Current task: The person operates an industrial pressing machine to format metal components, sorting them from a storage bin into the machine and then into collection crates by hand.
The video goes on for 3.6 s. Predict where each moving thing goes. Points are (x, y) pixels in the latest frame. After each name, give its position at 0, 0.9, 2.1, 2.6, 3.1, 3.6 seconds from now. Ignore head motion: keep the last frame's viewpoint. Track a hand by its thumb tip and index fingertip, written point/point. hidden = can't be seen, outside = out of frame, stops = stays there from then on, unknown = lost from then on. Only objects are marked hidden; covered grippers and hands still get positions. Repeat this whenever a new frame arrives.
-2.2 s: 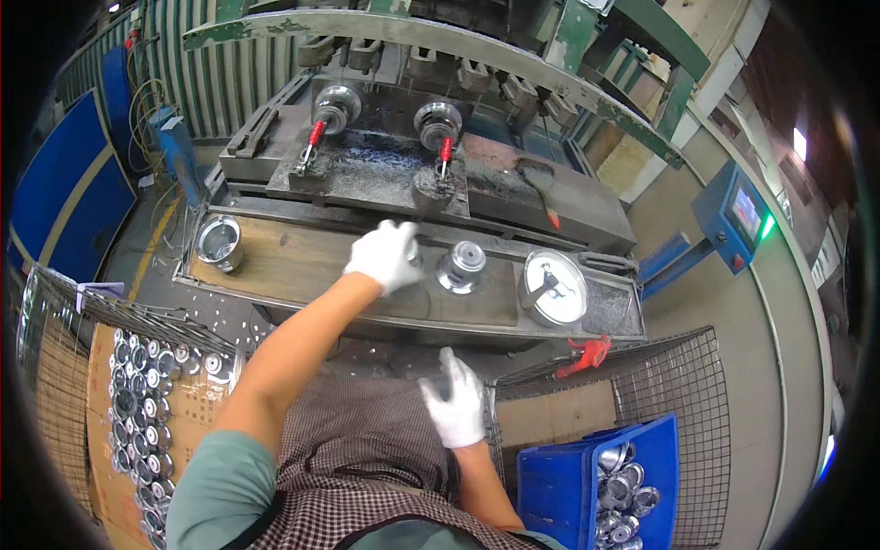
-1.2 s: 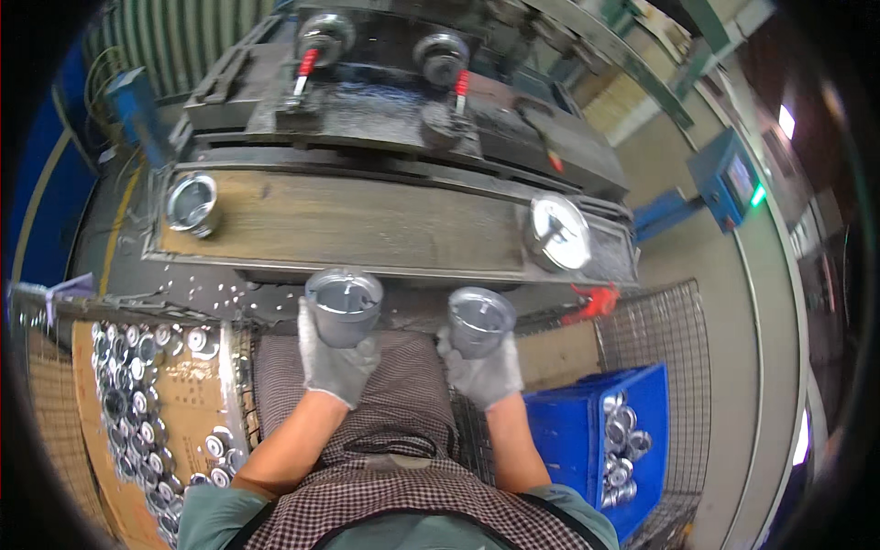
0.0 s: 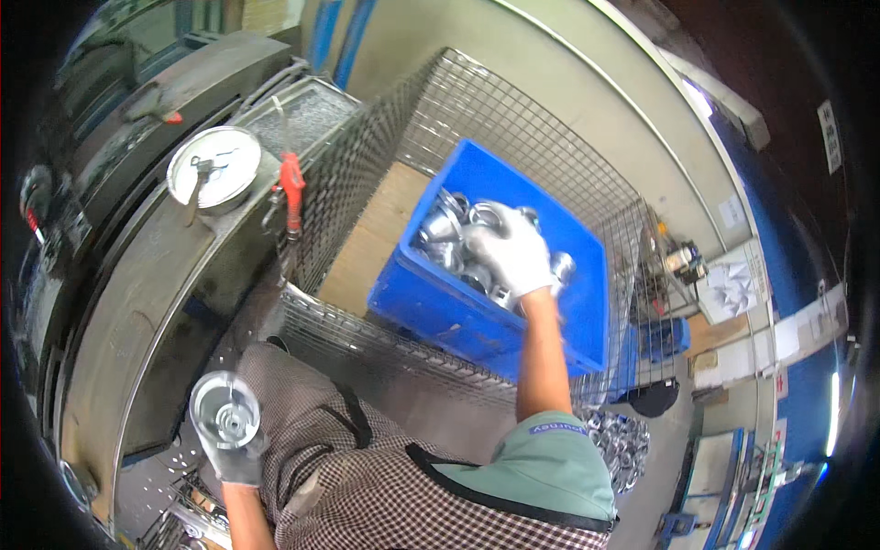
shiny metal cup: hidden hidden outside outside (76, 440) (74, 442)
shiny metal cup: hidden hidden (198, 547) outside (82, 356) (77, 394)
left hand: (193, 412)/(219, 393) (213, 455)/(218, 450) (197, 538)/outside outside (123, 445)/(106, 437) (104, 439)/(82, 429)
right hand: (478, 252)/(488, 226) (558, 216)/(568, 214) (263, 344)/(252, 329) (214, 510)/(196, 495) (112, 376)/(98, 364) (105, 404)/(86, 388)

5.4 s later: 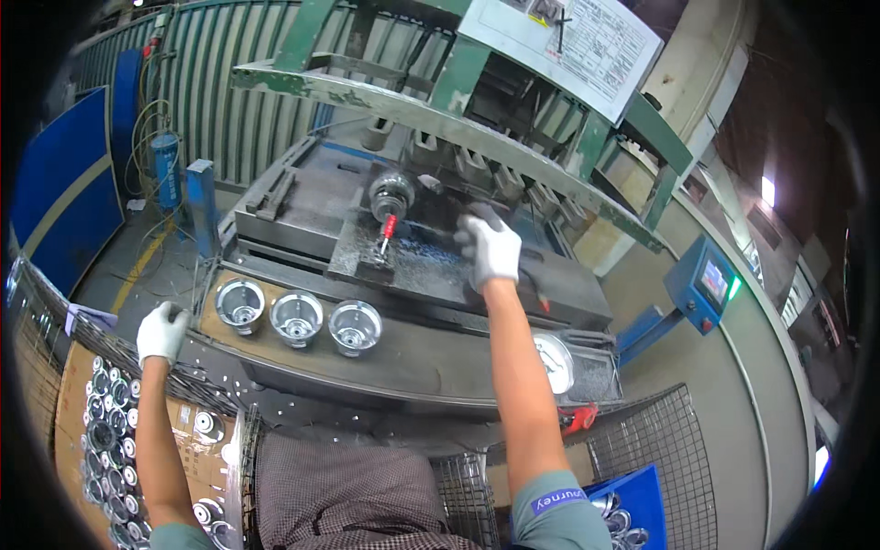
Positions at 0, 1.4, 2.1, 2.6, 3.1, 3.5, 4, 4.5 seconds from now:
left hand: (184, 314)/(178, 315) (185, 315)/(179, 314) (167, 303)/(169, 308) stops
right hand: (470, 219)/(472, 209) (544, 255)/(546, 248) (573, 372)/(585, 369) (598, 380)/(603, 375) (590, 381)/(596, 377) (590, 381)/(595, 377) (590, 382)/(594, 376) (582, 420)/(583, 433)

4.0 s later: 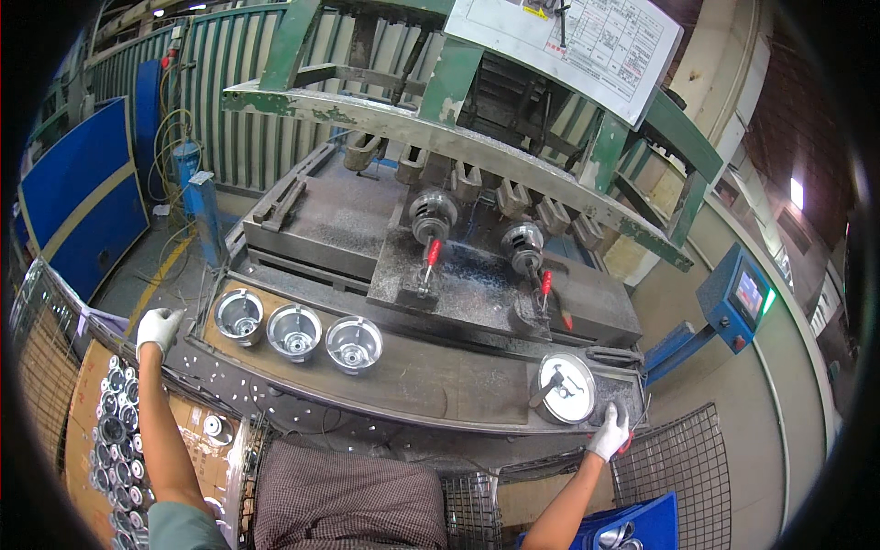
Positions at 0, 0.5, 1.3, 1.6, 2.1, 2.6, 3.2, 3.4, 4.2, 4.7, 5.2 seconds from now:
shiny metal cup: (433, 214) (433, 214) (433, 214) (433, 214) (433, 214) (433, 214) (433, 214) (433, 214) (433, 214) (325, 186) (446, 377)
shiny metal cup: (524, 245) (524, 245) (524, 245) (524, 245) (524, 245) (524, 245) (524, 245) (524, 245) (524, 245) (507, 240) (490, 385)
red air blow gun: (626, 444) (606, 447) (444, 288) (548, 290) (551, 253) (516, 231) (485, 264) (639, 387) (597, 445) stops
red-handled toggle clamp: (546, 283) (546, 283) (546, 283) (546, 283) (546, 283) (546, 283) (546, 283) (546, 283) (475, 306) (480, 325) (480, 325)
left hand: (179, 312)/(174, 327) (181, 313)/(177, 327) (186, 312)/(183, 323) (187, 310)/(182, 315) (181, 315)/(175, 318) (183, 314)/(178, 326) (166, 302)/(160, 298) (206, 273)/(193, 256) (325, 249)/(310, 245) (343, 207)/(305, 173) (447, 387)/(455, 351)
right hand: (612, 406)/(617, 400) (599, 447)/(600, 460) (450, 298)/(466, 285) (556, 290)/(562, 301) (542, 259)/(551, 261) (512, 246)/(526, 246) (484, 284)/(508, 256) (630, 380)/(640, 377) (475, 276)/(453, 279) (490, 257)/(511, 257) (508, 400)/(517, 359)

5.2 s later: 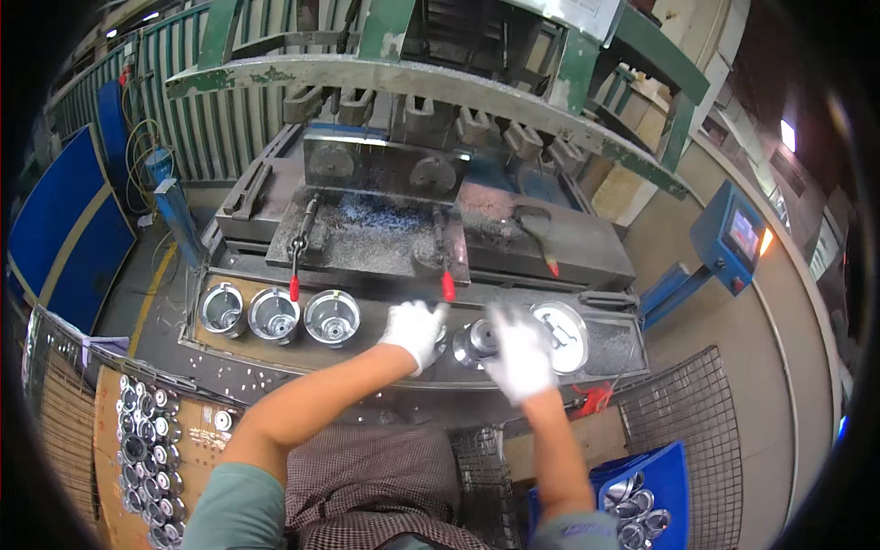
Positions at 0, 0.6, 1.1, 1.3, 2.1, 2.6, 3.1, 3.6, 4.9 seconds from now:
shiny metal cup: (274, 315) (274, 315) (274, 315) (274, 315) (275, 310) (394, 423) (328, 387) (471, 293) (275, 182)
shiny metal cup: (331, 318) (331, 318) (331, 318) (331, 318) (331, 318) (438, 381) (451, 176) (437, 181) (433, 183)
red air blow gun: (594, 399) (601, 333) (456, 206) (415, 190) (626, 375) (589, 399) stops
left hand: (434, 348)/(438, 311) (415, 297)/(415, 268) (422, 260)/(422, 239) (405, 246)/(403, 229) (294, 340)/(311, 314) (401, 400)/(408, 381) (317, 399)/(333, 374) (470, 345)/(472, 321) (288, 211)/(252, 172)
right hand: (498, 356)/(501, 312) (583, 338)/(603, 311) (471, 212)/(475, 204) (425, 203)/(432, 186) (616, 361)/(628, 360) (421, 409)/(470, 354) (437, 184)/(475, 166) (423, 182)/(465, 176) (310, 235)/(345, 182)

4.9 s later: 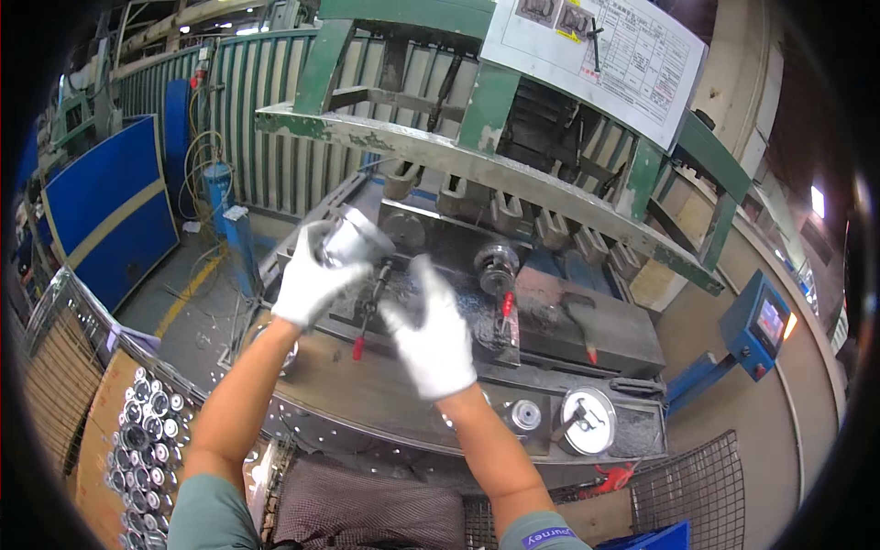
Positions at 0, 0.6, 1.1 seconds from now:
shiny metal cup: (355, 242) (402, 230) (410, 224)
red-handled toggle clamp: (357, 348) (352, 321) (354, 344)
left hand: (366, 275)/(332, 227) (415, 252)/(384, 225) (414, 247)/(403, 216)
right hand: (390, 305)/(428, 260) (348, 318)/(359, 318) (350, 348)/(356, 340)

